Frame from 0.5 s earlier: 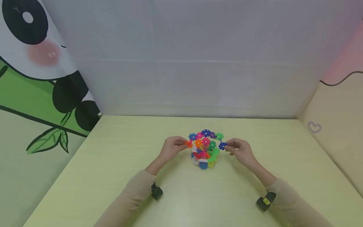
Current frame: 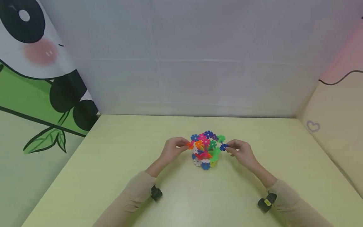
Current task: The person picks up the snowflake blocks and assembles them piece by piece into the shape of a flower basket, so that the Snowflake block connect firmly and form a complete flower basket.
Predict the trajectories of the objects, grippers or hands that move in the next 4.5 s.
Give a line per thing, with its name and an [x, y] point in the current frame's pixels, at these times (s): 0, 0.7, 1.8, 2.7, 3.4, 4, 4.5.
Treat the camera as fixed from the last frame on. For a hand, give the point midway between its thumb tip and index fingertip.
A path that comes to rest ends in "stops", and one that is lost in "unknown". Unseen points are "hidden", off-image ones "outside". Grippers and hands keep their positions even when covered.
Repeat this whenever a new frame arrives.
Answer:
snowflake block chain with orange end: [208, 135] [206, 136] [205, 135] [211, 132] [209, 119] [207, 119] [204, 117]
dark blue snowflake block: [208, 134] [206, 136] [205, 134] [211, 131] [209, 119] [207, 118] [204, 116]
purple snowflake block: [215, 137] [212, 139] [212, 137] [217, 132] [214, 120] [211, 119] [209, 117]
light green snowflake block: [222, 139] [218, 140] [218, 137] [223, 133] [217, 122] [214, 119] [212, 117]
dark blue snowflake block: [224, 148] [221, 148] [220, 145] [226, 140] [220, 128] [218, 126] [217, 124]
multicolored snowflake block basket body: [206, 154] [206, 154] [206, 154] [209, 148] [210, 140] stops
left hand: [185, 146] [182, 146] [183, 147] [189, 147] [196, 137] stops
right hand: [220, 147] [218, 148] [218, 144] [194, 153] [201, 141] stops

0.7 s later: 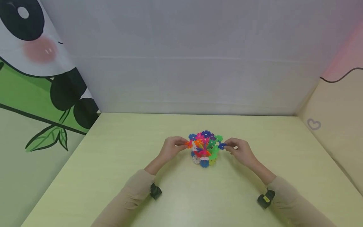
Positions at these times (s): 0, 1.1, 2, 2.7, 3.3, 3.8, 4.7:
snowflake block chain with orange end: [206, 134] [206, 133] [212, 130] [210, 117] [208, 117] [205, 115] [211, 122]
dark blue snowflake block: [206, 134] [206, 132] [212, 129] [210, 117] [208, 116] [205, 115] [211, 121]
purple snowflake block: [213, 137] [212, 135] [218, 130] [215, 118] [212, 117] [210, 115] [216, 123]
light green snowflake block: [219, 138] [219, 135] [223, 131] [218, 120] [215, 118] [213, 116] [220, 122]
dark blue snowflake block: [222, 146] [221, 143] [227, 138] [221, 126] [219, 125] [218, 122] [223, 128]
multicolored snowflake block basket body: [205, 152] [205, 152] [210, 146] [211, 138] [211, 139] [211, 137] [210, 140]
left hand: [183, 144] [184, 145] [190, 145] [197, 135] [196, 135] [198, 135] [192, 140]
right hand: [218, 146] [218, 142] [195, 151] [202, 139] [200, 138] [201, 137] [198, 143]

